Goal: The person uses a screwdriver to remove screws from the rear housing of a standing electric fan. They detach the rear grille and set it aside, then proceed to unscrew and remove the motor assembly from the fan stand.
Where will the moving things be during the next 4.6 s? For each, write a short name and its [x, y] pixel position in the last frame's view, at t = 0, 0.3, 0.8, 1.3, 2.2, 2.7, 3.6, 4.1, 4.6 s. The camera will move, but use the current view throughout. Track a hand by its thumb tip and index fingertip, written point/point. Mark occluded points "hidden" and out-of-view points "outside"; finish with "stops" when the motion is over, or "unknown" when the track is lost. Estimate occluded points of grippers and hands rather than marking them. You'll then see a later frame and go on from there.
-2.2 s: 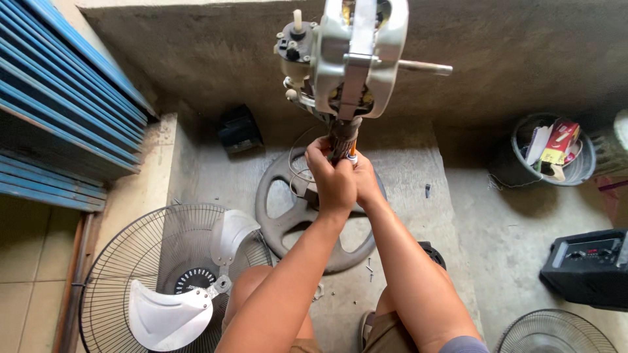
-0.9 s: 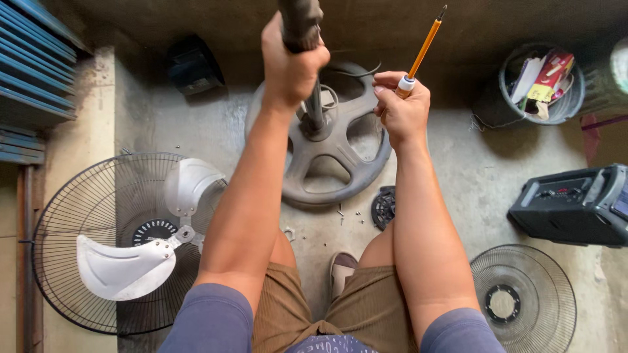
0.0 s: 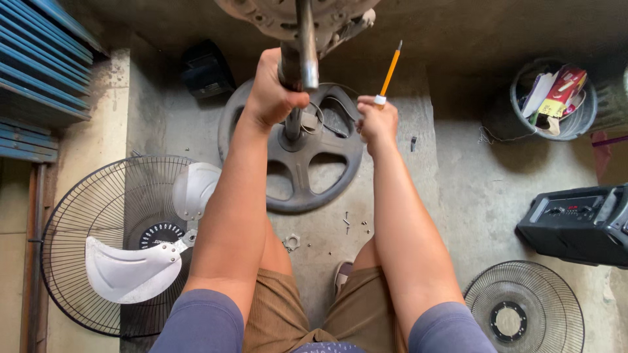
standing fan with bare motor and round base: [294, 93] [286, 83] [278, 95] [282, 88] [303, 78] [298, 55] [288, 66] [282, 68] [277, 67]
orange screwdriver: [386, 86] [368, 124] [341, 123] [402, 83] [372, 81] [355, 91] [323, 100] [325, 101] [320, 99]
gray power cord with plug: [339, 106] [343, 108] [344, 104] [362, 76] [380, 109] stops
left hand: [310, 98]/[306, 81] [298, 101]/[299, 82] [289, 111]/[296, 90] [291, 107]/[298, 79] [325, 82]/[317, 60] [318, 45]/[309, 38] [316, 72]/[282, 32] [207, 2]/outside outside
right hand: [360, 104]/[359, 98] [358, 135]/[363, 139] [350, 134]/[351, 130] [384, 98]/[391, 96] [344, 99]/[347, 95] [333, 107]/[335, 105] [304, 103]/[302, 101] [307, 100]/[306, 101] [302, 101]/[301, 103]

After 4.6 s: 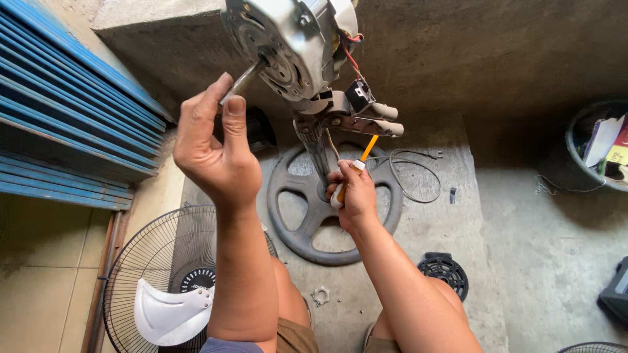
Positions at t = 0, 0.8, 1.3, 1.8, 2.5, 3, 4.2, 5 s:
standing fan with bare motor and round base: [314, 142] [315, 145] [324, 145] [323, 144] [324, 146] [322, 143] [320, 146] [323, 159]
orange screwdriver: [361, 161] [360, 159] [360, 159] [359, 157] [360, 159] [359, 157] [422, 148] [437, 153]
left hand: [237, 96]/[226, 77] [283, 122]/[185, 75] [330, 118]/[314, 96] [320, 115]/[313, 101] [324, 115]/[317, 102] [322, 115]/[315, 102] [327, 118]/[310, 89] [302, 130]/[301, 115]
right hand: [344, 164]/[343, 165] [343, 162]/[342, 165] [342, 161]/[341, 162] [342, 161]/[340, 162] [343, 162]/[340, 163] [342, 162]/[340, 163] [407, 137]/[381, 141] [398, 142]/[397, 145]

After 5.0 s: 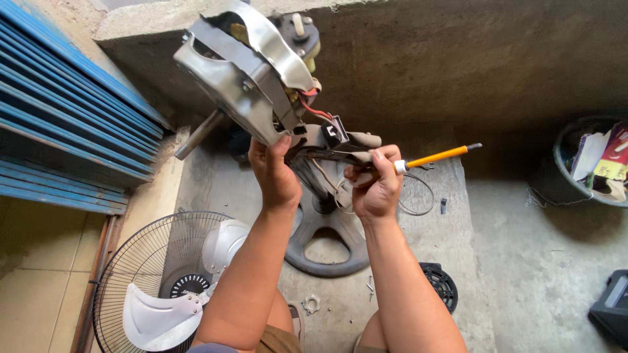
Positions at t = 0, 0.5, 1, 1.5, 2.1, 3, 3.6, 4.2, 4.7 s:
standing fan with bare motor and round base: [304, 167] [280, 189] [256, 203] [251, 206] [252, 212] [254, 209] [251, 198] [242, 206] [240, 210]
orange screwdriver: [415, 164] [398, 178] [380, 198] [375, 198] [374, 203] [377, 198] [381, 184] [364, 193] [357, 204]
left hand: [284, 139]/[283, 124] [248, 163]/[247, 150] [217, 179]/[213, 165] [211, 189]/[205, 175] [204, 193]/[193, 175] [206, 193]/[197, 172] [181, 188]/[196, 160] [153, 194]/[172, 166] [145, 197]/[174, 176]
right hand: [378, 152]/[378, 155] [359, 171]/[357, 173] [333, 197]/[334, 190] [327, 202]/[330, 194] [322, 210]/[329, 199] [325, 201]/[331, 191] [334, 185]/[337, 180] [311, 200]/[320, 190] [302, 215]/[313, 200]

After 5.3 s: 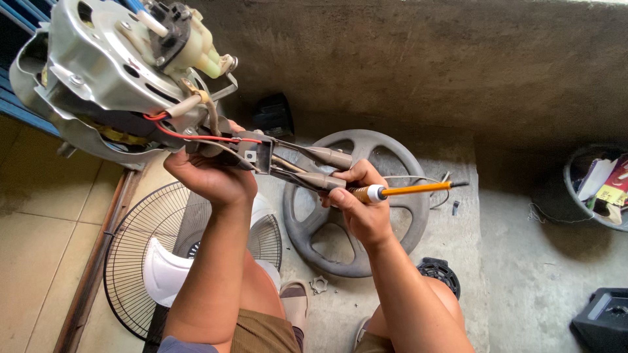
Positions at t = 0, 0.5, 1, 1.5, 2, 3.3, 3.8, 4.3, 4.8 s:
standing fan with bare motor and round base: [285, 169] [278, 168] [298, 157] [340, 128] [338, 112] [363, 93] [382, 108] [384, 106] [380, 102]
orange screwdriver: [394, 191] [386, 200] [427, 167] [461, 127] [440, 125] [408, 149] [418, 152] [419, 132] [421, 125]
left hand: [175, 140]/[212, 123] [159, 136]/[197, 127] [216, 123]/[237, 102] [326, 100]/[336, 81] [339, 83]/[320, 53] [385, 85]/[354, 53] [402, 99]/[379, 76] [402, 94]/[382, 74] [397, 85]/[375, 69]
right hand: [335, 192]/[343, 182] [322, 201]/[332, 187] [374, 159]/[372, 153] [422, 113]/[417, 106] [400, 125]/[406, 107] [377, 144]/[375, 140] [379, 156]/[378, 145] [366, 155]/[368, 142] [376, 144]/[369, 143]

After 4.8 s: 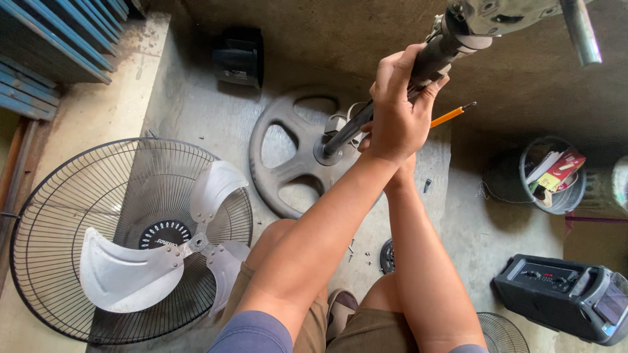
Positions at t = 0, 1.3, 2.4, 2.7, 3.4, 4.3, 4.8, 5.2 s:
standing fan with bare motor and round base: [407, 86] [366, 108] [378, 111] [379, 104] [387, 106] [404, 128] stops
orange screwdriver: [438, 121] [514, 161] [480, 158] [470, 162] [475, 161] [484, 165] [461, 164] [451, 159]
gray power cord with plug: hidden [431, 158] [415, 157] [406, 157] [411, 151] [411, 145] [395, 144] [393, 143]
left hand: [446, 76]/[428, 48] [391, 105]/[375, 107] [405, 117]/[385, 105] [396, 104]/[393, 94] [397, 103]/[390, 101] [375, 30]/[396, 29] [398, 30]/[411, 37] [396, 39]/[407, 39]
right hand: [382, 132]/[371, 127] [458, 152]/[455, 148] [429, 155]/[426, 151] [420, 158]/[417, 153] [422, 159]/[419, 153] [433, 148]/[430, 147] [410, 150]/[409, 148] [402, 148]/[400, 146]

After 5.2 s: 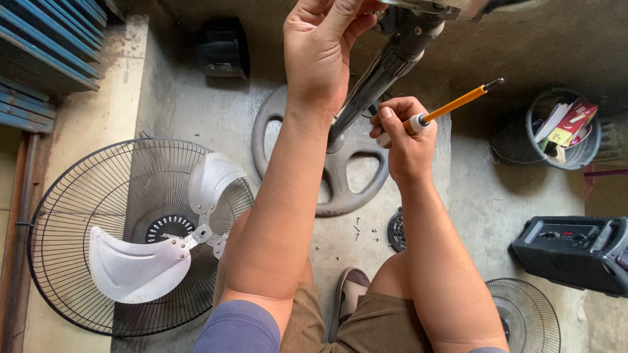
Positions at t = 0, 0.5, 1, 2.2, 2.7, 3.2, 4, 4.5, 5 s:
standing fan with bare motor and round base: [375, 83] [375, 83] [379, 77] [355, 107] [375, 99] [399, 89] [387, 85] [392, 87] [393, 78]
orange screwdriver: [434, 115] [430, 113] [432, 115] [483, 116] [470, 100] [446, 90] [379, 70] [389, 72] [397, 73]
gray power cord with plug: [376, 108] [375, 110] [376, 108] [337, 96] [386, 106] [396, 106] [411, 106] stops
left hand: outside outside/[362, 7] outside outside/[455, 6] unknown
right hand: [384, 110]/[382, 109] [381, 111]/[380, 111] [383, 110]/[382, 110] [433, 100]/[432, 101] [415, 91]/[414, 92] [408, 84]/[414, 65] [356, 91]/[367, 62] [361, 92]/[371, 65] [366, 95]/[372, 71]

